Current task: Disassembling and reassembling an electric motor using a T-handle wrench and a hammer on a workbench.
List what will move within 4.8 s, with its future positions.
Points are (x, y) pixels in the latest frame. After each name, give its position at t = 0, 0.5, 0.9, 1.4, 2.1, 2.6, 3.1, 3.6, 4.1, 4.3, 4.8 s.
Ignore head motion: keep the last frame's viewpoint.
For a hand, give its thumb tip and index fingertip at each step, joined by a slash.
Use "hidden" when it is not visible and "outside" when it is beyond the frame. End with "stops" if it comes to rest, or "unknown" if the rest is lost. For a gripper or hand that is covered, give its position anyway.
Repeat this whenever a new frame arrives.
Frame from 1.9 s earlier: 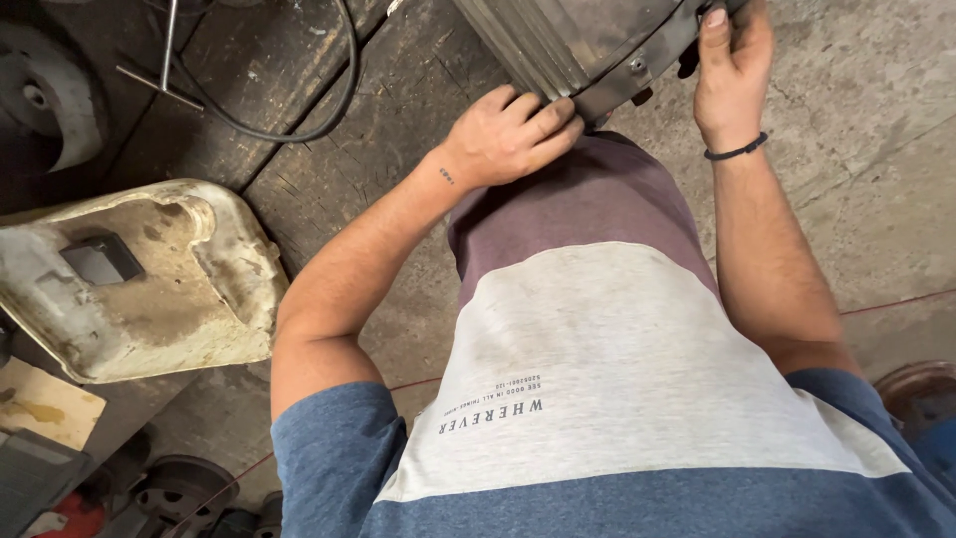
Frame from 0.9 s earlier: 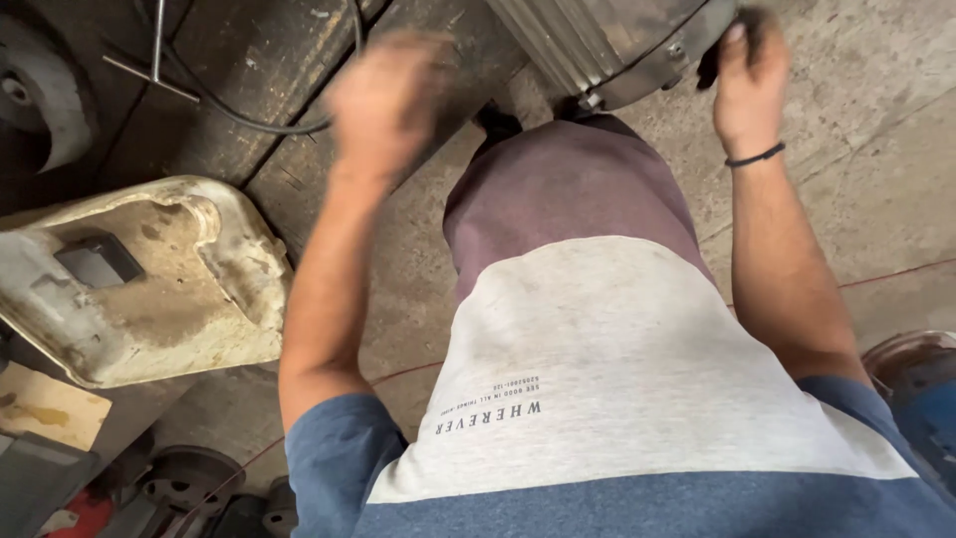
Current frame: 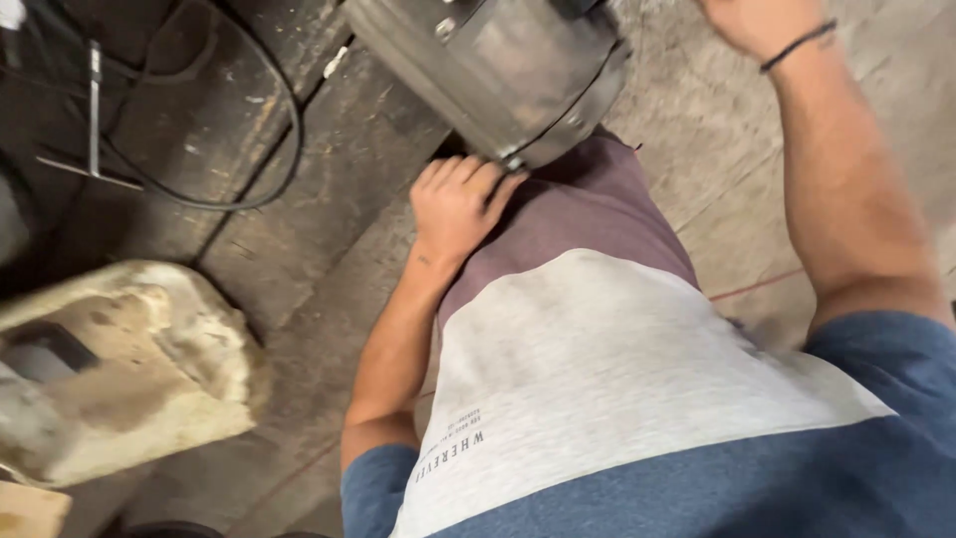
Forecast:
steel T-handle wrench: (94, 127) hidden hidden hidden (127, 131) (551, 222) (554, 211) (549, 206) (572, 209) (558, 218) (554, 208)
left hand: (525, 174)/(496, 184) (498, 173)/(501, 192) (500, 174)/(497, 194) (496, 179)/(485, 186) (150, 149)/(133, 141) (516, 197)/(528, 178) (520, 185)/(538, 172) (518, 184)/(536, 174) (555, 202)/(558, 193) (555, 193)/(534, 209) (539, 198)/(547, 182)

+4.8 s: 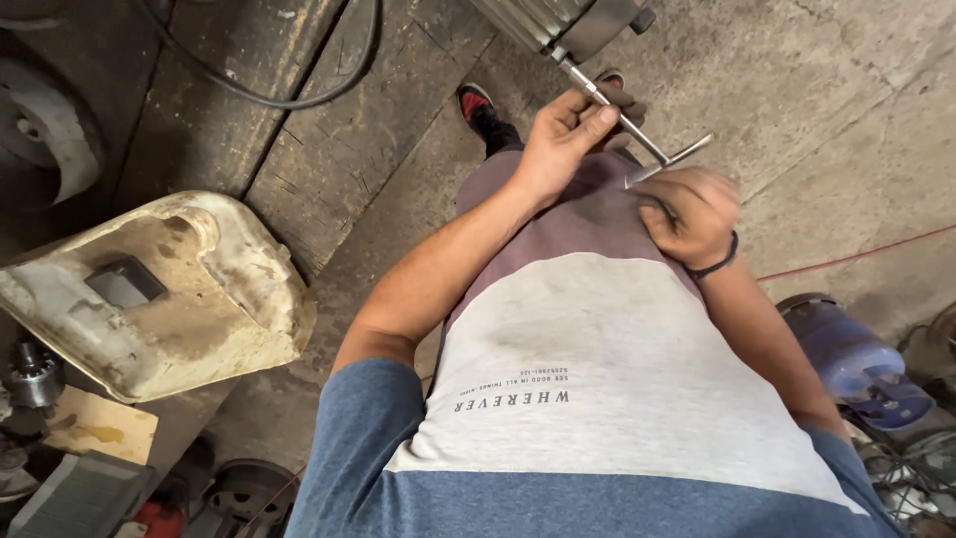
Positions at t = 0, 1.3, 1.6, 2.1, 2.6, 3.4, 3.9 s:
steel T-handle wrench: (630, 129) (635, 119) (617, 98) (638, 72) (606, 61) (616, 59) (632, 69)
left hand: (615, 114)/(624, 97) (589, 94)/(593, 76) (571, 63)/(565, 51) (574, 34)/(565, 22) (551, 32)/(547, 17) (556, 25)/(549, 13) (617, 57)/(614, 45)
right hand: (648, 202)/(639, 189) (677, 162)/(670, 181) (648, 135)/(637, 137) (664, 101)/(674, 115) (646, 89)/(659, 117) (658, 95)/(671, 94) (670, 71)/(654, 116)

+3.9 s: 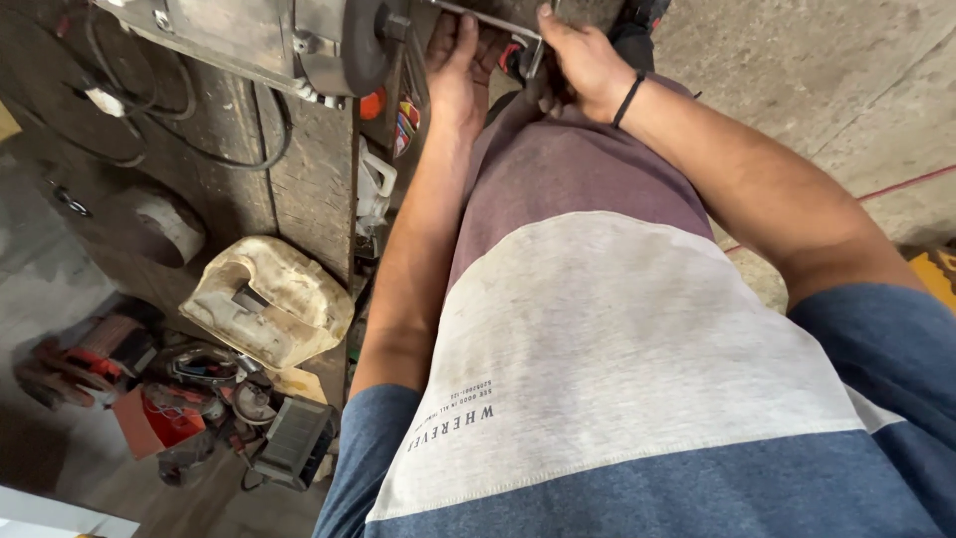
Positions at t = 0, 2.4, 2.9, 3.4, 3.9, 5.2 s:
steel T-handle wrench: (496, 22) (547, 29) (554, 18) outside outside outside
right hand: (541, 5)/(546, 61) (573, 31)/(587, 22) (573, 5)/(567, 33) (537, 29)/outside outside/(579, 14) outside

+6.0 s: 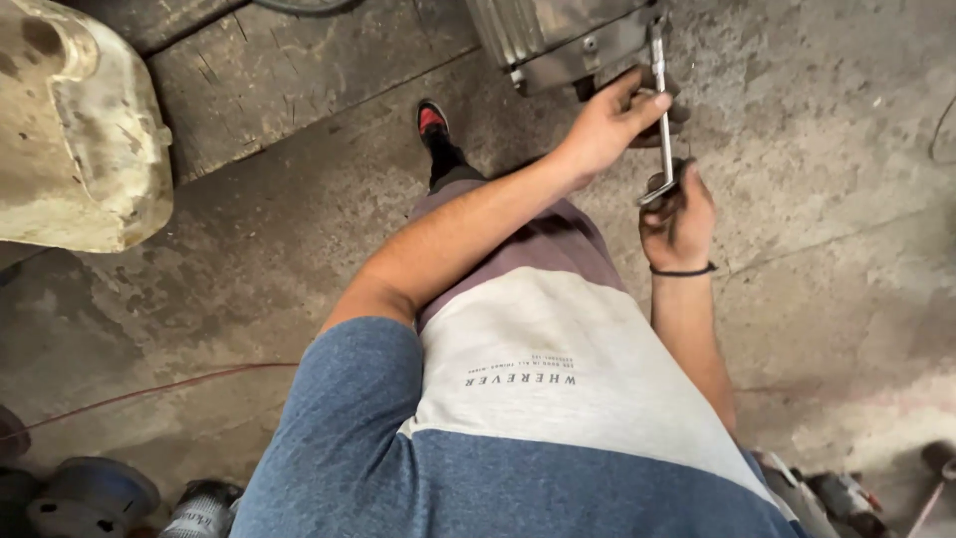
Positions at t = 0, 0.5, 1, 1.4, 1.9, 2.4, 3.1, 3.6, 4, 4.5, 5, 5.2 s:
steel T-handle wrench: (663, 129) (555, 159) (547, 167) (554, 168) (556, 169) (550, 171) (545, 166) (536, 171) (659, 122) (674, 98) (660, 104) (654, 119)
left hand: (667, 109)/(670, 101) (541, 113)/(564, 119) (540, 128)/(559, 141) (549, 140)/(563, 155) (546, 131)/(563, 149) (544, 124)/(554, 143) (538, 123)/(545, 134) (537, 139)/(544, 146) (659, 89)/(675, 85) (667, 70)/(678, 69) (659, 65)/(663, 66) (665, 69)/(668, 71)
right hand: (695, 168)/(669, 174) (570, 215)/(584, 204) (588, 208)/(564, 214) (556, 231)/(579, 226) (540, 224)/(612, 205) (573, 220)/(593, 217) (533, 223)/(585, 190) (545, 213)/(544, 206) (653, 161)/(662, 153) (688, 136)/(670, 131) (645, 161)/(677, 114) (613, 178)/(648, 146)

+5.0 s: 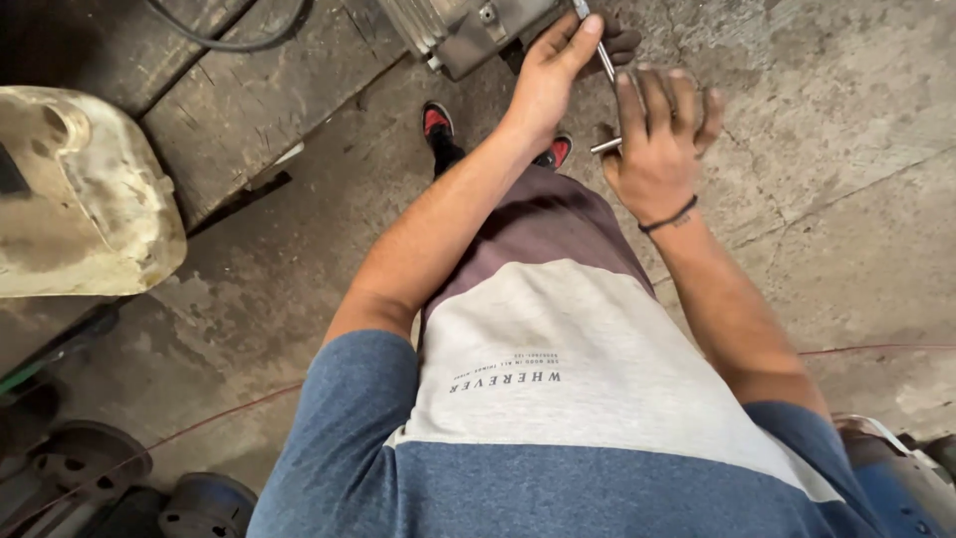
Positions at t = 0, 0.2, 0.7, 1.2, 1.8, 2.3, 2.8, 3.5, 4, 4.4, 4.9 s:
steel T-handle wrench: (606, 66) (607, 82) (617, 82) (607, 90) (613, 78) (581, 131) (535, 101) (537, 99) (551, 113) (546, 99) (549, 120)
left hand: (595, 26)/(605, 25) (601, 28)/(610, 29) (602, 20)/(611, 24) (592, 19)/(602, 19) (594, 12)/(600, 19) (566, 96)/(565, 81) (510, 69)/(510, 59) (514, 64)/(507, 56) (527, 69)/(522, 64) (538, 78)/(543, 63) (522, 74)/(521, 69)
right hand: (603, 129)/(626, 73) (580, 151)/(611, 111) (653, 106)/(637, 90) (634, 142)/(678, 83) (630, 111)/(653, 51) (592, 164)/(596, 147) (546, 133)/(546, 109) (543, 132)/(547, 114) (576, 99)/(539, 127) (549, 148)/(556, 102) (565, 145)/(583, 109)

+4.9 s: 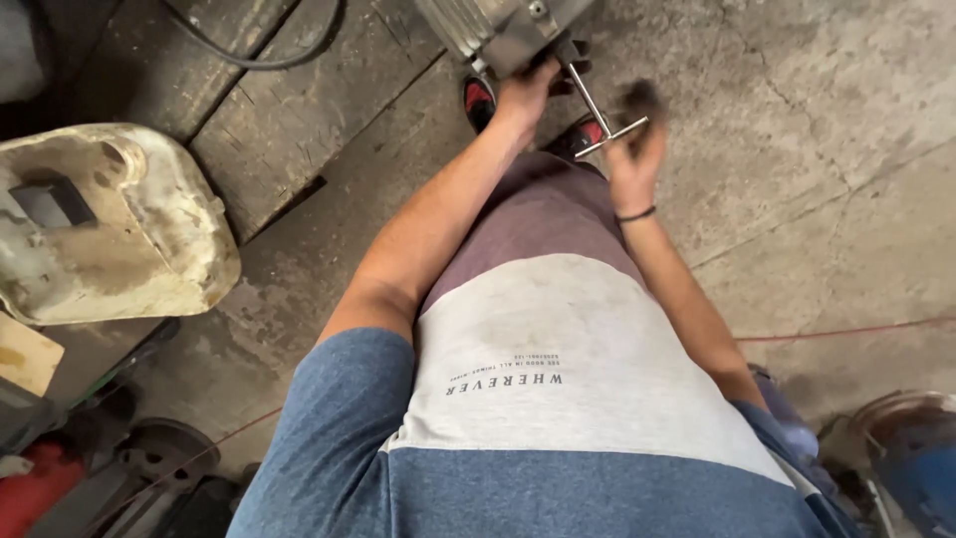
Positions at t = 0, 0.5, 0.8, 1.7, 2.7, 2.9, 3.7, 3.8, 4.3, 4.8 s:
steel T-handle wrench: (589, 99) (585, 89) (581, 88) (541, 101) (232, 96) stops
grey electric motor: (500, 27) (500, 27) (500, 27) (500, 27) outside outside outside outside outside outside
left hand: (557, 51)/(554, 45) (549, 49)/(543, 48) (548, 51)/(542, 44) (544, 101)/(535, 109) unknown
right hand: (609, 126)/(627, 85) (605, 125)/(597, 116) (605, 109)/(601, 133) (583, 186)/(585, 127) (610, 73)/(588, 123) (569, 104)/(579, 104) (576, 91)/(570, 95) (575, 75)/(571, 91) (552, 64)/(558, 88) (541, 83)/(553, 83)

